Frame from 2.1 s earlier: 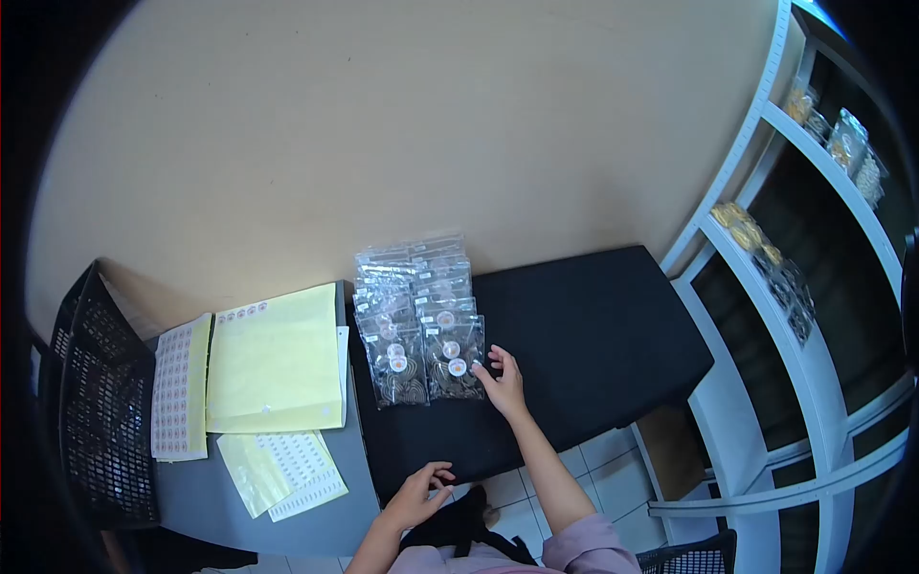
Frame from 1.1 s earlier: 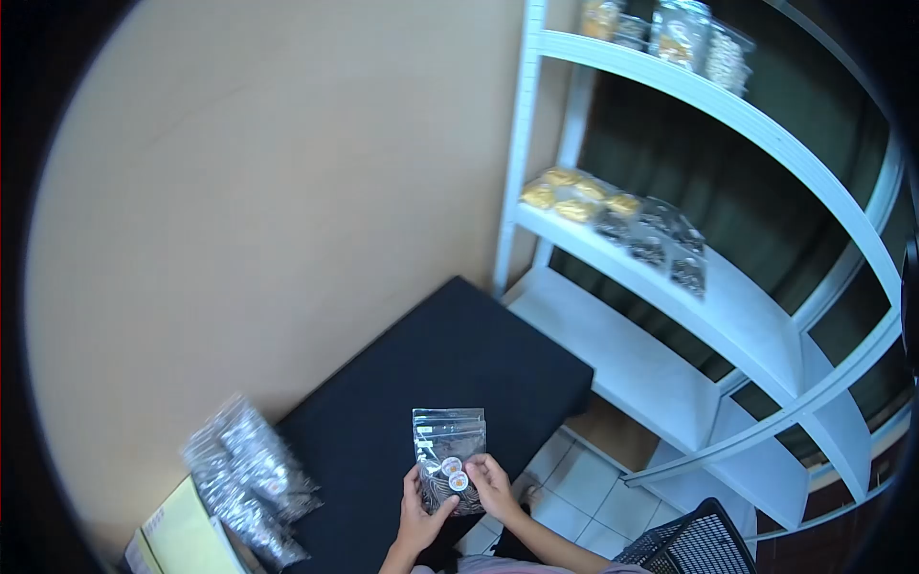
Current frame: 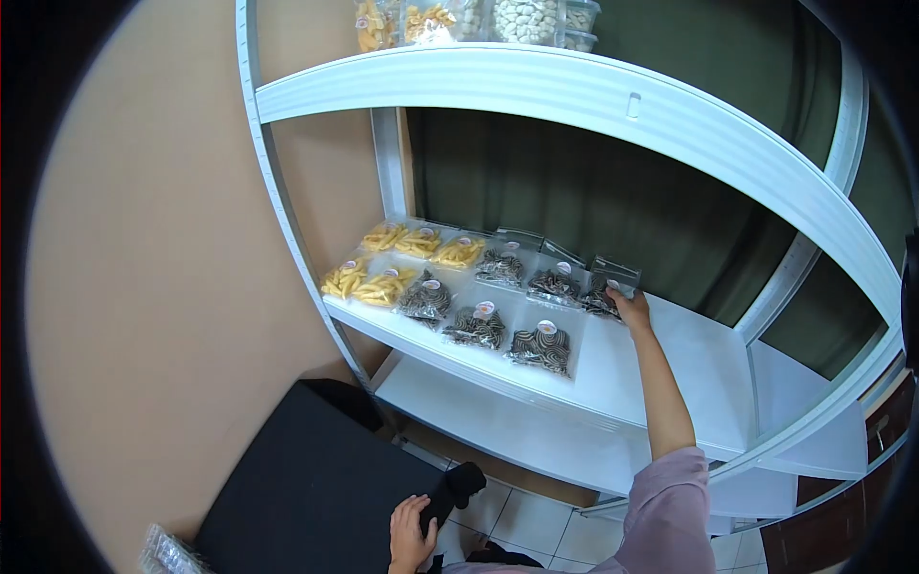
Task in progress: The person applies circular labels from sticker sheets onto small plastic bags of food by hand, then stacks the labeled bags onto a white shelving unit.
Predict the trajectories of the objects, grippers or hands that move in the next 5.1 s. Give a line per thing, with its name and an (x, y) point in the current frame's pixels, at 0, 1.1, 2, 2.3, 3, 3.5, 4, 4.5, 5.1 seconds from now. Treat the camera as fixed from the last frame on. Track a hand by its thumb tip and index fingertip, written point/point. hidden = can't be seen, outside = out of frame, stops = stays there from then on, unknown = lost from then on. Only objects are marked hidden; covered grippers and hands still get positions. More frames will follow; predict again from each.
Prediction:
clear bags of dark spiral snacks: hidden outside outside outside (439, 513) (608, 358) (604, 356) (595, 352) (588, 353)
left hand: (438, 523)/(430, 504) outside outside outside (383, 556)/(379, 524) (417, 548)/(392, 521) (409, 549)/(394, 527) (409, 550)/(396, 530) (364, 557)/(351, 540)
right hand: (606, 289)/(626, 287) (349, 524)/(338, 516) outside outside (463, 547)/(460, 519) (617, 367)/(624, 357) (616, 356)/(624, 356) (617, 349)/(625, 343) (580, 388)/(604, 365)

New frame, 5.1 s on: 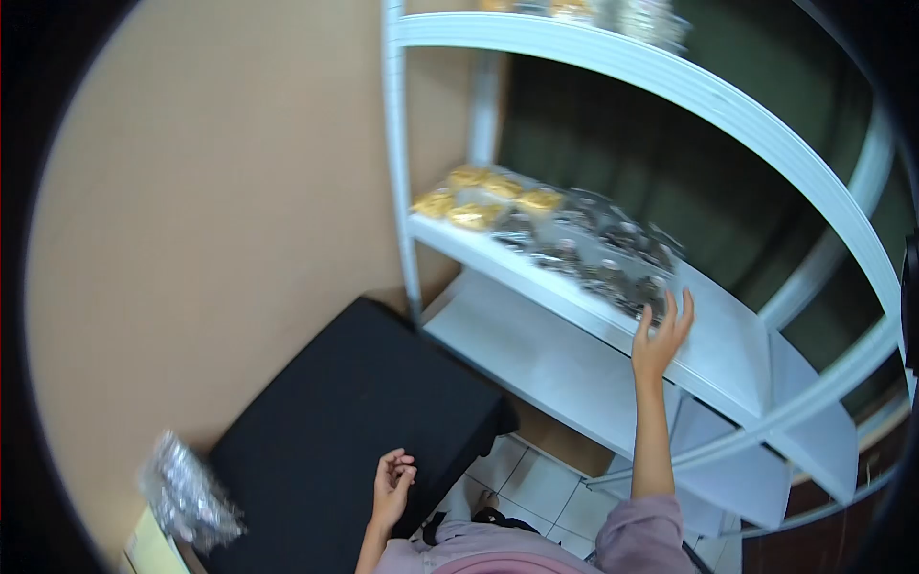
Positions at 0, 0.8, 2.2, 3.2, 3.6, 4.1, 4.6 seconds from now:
clear bags of dark spiral snacks: hidden (212, 510) (445, 415) (697, 282) (693, 283) (686, 282) (684, 281)
left hand: (413, 470)/(402, 451) (238, 522)/(200, 531) (445, 493)/(390, 441) (474, 461)/(452, 432) (470, 457)/(450, 431) stops
right hand: (649, 309)/(670, 291) (357, 524)/(348, 515) (456, 463)/(480, 433) (702, 290)/(717, 294) (700, 278)/(706, 289) (698, 278)/(705, 281) (697, 278)/(703, 272)

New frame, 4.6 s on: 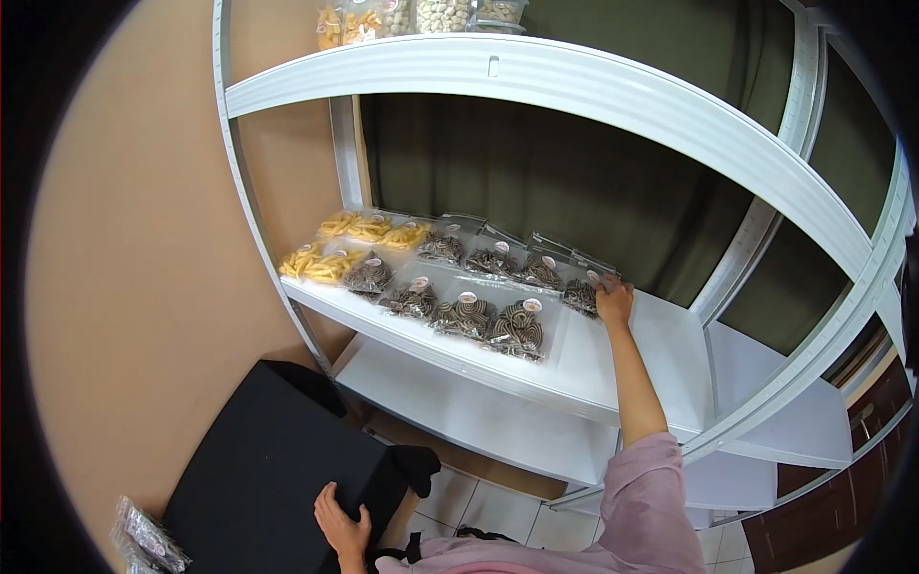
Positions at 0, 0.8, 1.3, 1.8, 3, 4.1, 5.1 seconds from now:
clear bags of dark spiral snacks: outside outside outside outside (228, 557) (610, 349) hidden
left hand: (359, 510)/(333, 488) (348, 511)/(315, 490) outside unknown
right hand: (598, 285)/(606, 277) (601, 270)/(620, 258) (307, 548)/(298, 544) outside/(249, 573) outside/(231, 555) (619, 349)/(627, 349) (443, 459)/(443, 447)

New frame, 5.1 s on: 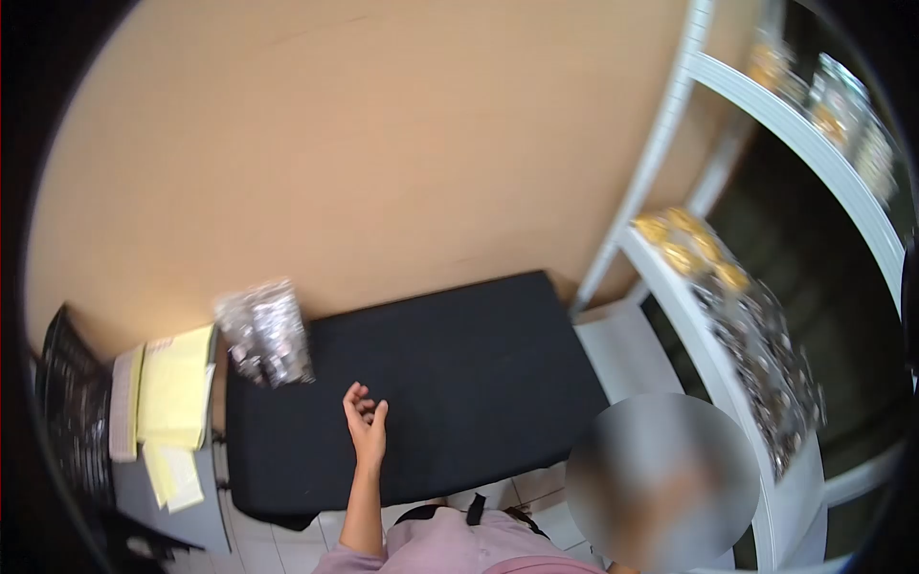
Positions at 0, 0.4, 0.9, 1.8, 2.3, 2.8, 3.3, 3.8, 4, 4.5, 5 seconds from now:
clear bags of dark spiral snacks: (247, 353) (247, 353) (243, 345) (438, 436) (819, 472) (816, 457) (811, 448) (814, 448) (813, 450) hidden hidden
left hand: (381, 404)/(358, 385) (264, 375)/(229, 372) (262, 359)/(220, 349) (472, 498)/(455, 417) (584, 463)/(574, 411) (574, 440)/(570, 405) (573, 437)/(570, 404) (572, 437)/(570, 406) (571, 436)/(569, 404) (434, 421)/(402, 397) (312, 368)/(259, 356)
right hand: (681, 468)/(691, 460) (446, 459)/(441, 451) (442, 472)/(439, 463) (460, 484)/(476, 454) (804, 493)/(807, 485) (817, 458)/(816, 464) (812, 453)/(814, 454) (811, 454)/(812, 455) (816, 455)/(819, 457) (682, 466)/(685, 459) (444, 478)/(440, 471)

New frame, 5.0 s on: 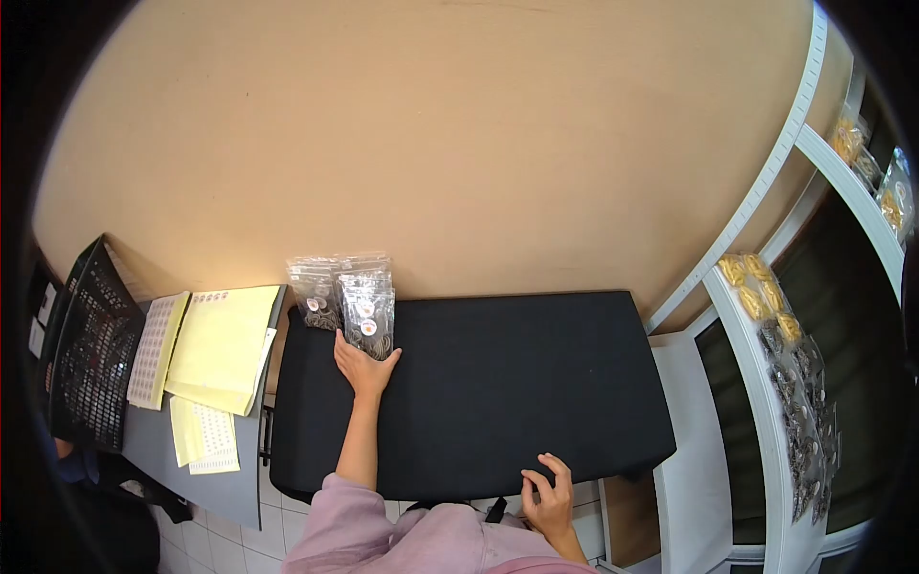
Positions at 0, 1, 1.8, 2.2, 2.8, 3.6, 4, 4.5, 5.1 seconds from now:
clear bags of dark spiral snacks: (368, 324) (578, 437) (807, 532) (802, 525) stops
clear bags of dark spiral snacks: hidden hidden hidden hidden hidden (373, 298) (389, 301) (564, 436) (820, 554)
left hand: (394, 350)/(338, 329) (578, 483)/(556, 422) (622, 467)/(630, 431) (623, 466)/(632, 433) (565, 433)/(557, 400) (399, 320)/(348, 303) (410, 327)/(366, 307) (572, 487)/(552, 426) (641, 488)/(663, 441)
right hand: (529, 481)/(528, 473) (571, 482)/(601, 448) (805, 537)/(809, 549) (808, 527)/(812, 528) (809, 534)/(816, 534) (578, 470)/(583, 458) (557, 489)/(562, 478) (546, 494)/(580, 456) (796, 569)/(804, 568)

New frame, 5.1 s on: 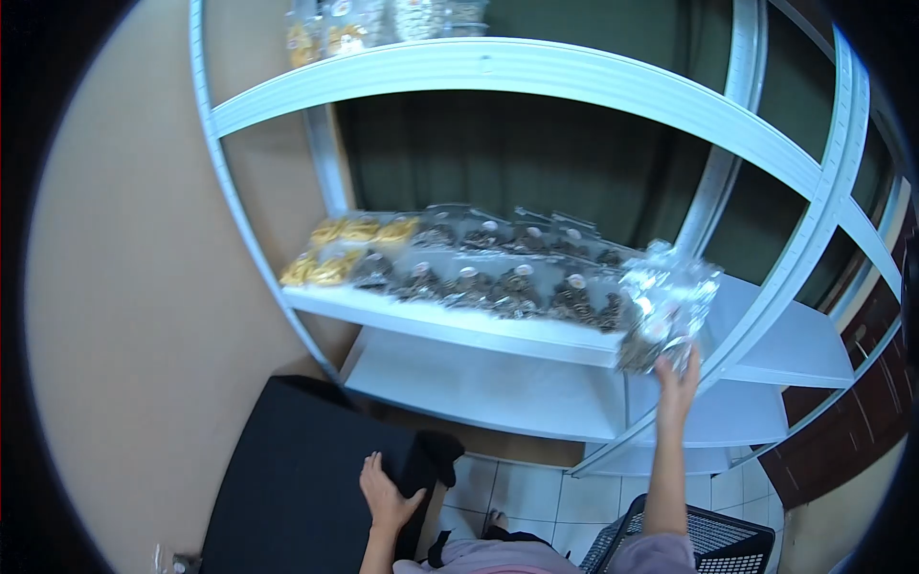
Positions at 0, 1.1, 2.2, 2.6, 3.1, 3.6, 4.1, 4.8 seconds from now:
clear bags of dark spiral snacks: (666, 313) (649, 265) hidden hidden hidden hidden (651, 268) (651, 268)
clear bags of dark spiral snacks: outside outside outside outside outside (415, 481) (688, 307) (657, 319)
left hand: (423, 493)/(380, 456) (413, 484)/(388, 454) outside outside outside (413, 548)/(347, 503) (381, 498)/(344, 479) (380, 497)/(346, 478)
right hand: (656, 360)/(670, 338) (656, 269)/(662, 267) (373, 558)/(362, 555) outside/(351, 573) outside (441, 515)/(444, 486) (693, 306)/(705, 300) (665, 320)/(670, 313)

